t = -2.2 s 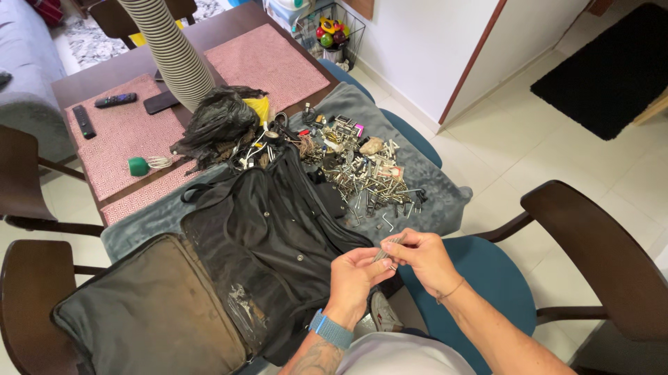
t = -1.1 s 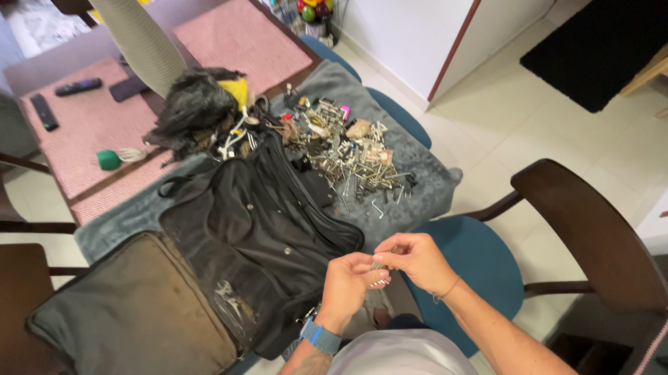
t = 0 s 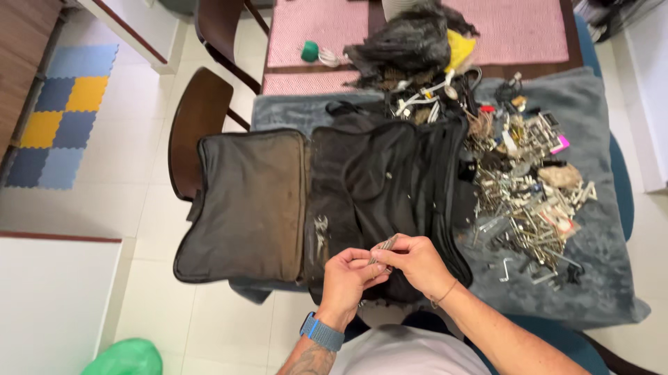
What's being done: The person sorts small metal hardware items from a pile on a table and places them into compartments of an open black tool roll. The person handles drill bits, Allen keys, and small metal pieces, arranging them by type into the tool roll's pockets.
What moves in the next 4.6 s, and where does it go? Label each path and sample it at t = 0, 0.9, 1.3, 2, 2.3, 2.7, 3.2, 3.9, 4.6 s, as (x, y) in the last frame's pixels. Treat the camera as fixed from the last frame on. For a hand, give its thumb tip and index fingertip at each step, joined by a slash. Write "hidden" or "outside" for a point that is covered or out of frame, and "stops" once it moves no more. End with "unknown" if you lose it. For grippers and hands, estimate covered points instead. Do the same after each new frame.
bunch of silver Allen keys: (381, 253) (403, 241) (466, 252) (480, 240) (473, 241) (447, 245) (439, 249) (428, 244) (336, 281)
Z-shaped silver Allen key: (506, 270) (506, 270) (492, 257) (577, 212) (576, 220) stops
thin L-shaped Allen key: hidden hidden hidden hidden hidden (469, 235) (475, 243) (436, 229) hidden
left hand: (381, 261)/(375, 256) (405, 248)/(415, 240) (469, 262)/(472, 257) (485, 249)/(486, 248) (478, 251)/(479, 248) (452, 247)/(454, 246) (445, 249)/(448, 246) (436, 243)/(444, 236) (343, 287)/(354, 278)
right hand: (379, 253)/(376, 254) (399, 242)/(401, 241) (490, 268)/(494, 266) (575, 221)/(583, 219) (550, 257)/(555, 252) (477, 250)/(482, 243) (474, 248)/(473, 245) (443, 244)/(442, 238) (351, 269)/(350, 251)

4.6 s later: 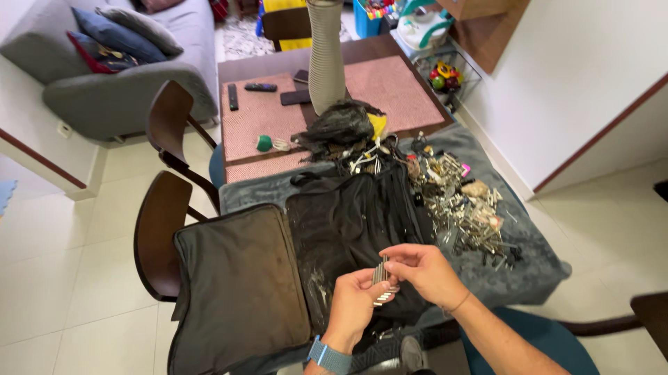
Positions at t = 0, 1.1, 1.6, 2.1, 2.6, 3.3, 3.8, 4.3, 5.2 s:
bunch of silver Allen keys: (381, 279) (381, 290) (372, 294) (358, 262) (328, 221) (307, 204) stops
dark Allen key: hidden hidden hidden hidden hidden hidden hidden (457, 222) (465, 243)
left hand: (389, 281)/(393, 273) (384, 290)/(384, 272) (375, 295)/(379, 289) (363, 267)/(363, 263) (323, 238)/(319, 238) (309, 219)/(290, 213) (338, 210)/(330, 204) (420, 239)/(416, 234) (468, 261)/(455, 251)
right hand: (388, 267)/(381, 257) (381, 278)/(380, 277) (383, 285)/(380, 285) (368, 263)/(365, 265) (340, 224)/(337, 227) (346, 202)/(344, 209) (368, 230)/(367, 224) (465, 259)/(464, 254) (473, 249)/(471, 233)

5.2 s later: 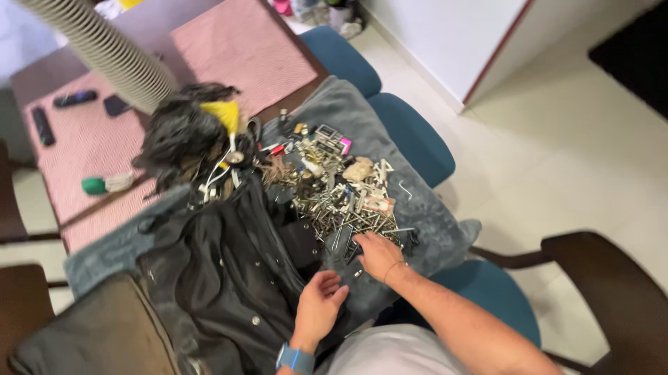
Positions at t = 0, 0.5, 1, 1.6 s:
dark Allen key: (352, 251) (356, 265) (324, 266) (322, 277)
left hand: (346, 288)/(336, 273) (361, 281)/(353, 257) (326, 271)/(327, 259) (331, 275)/(331, 268)
right hand: (361, 257)/(355, 238) (363, 267)/(359, 261) (342, 266)/(349, 255) (370, 247)/(368, 246)

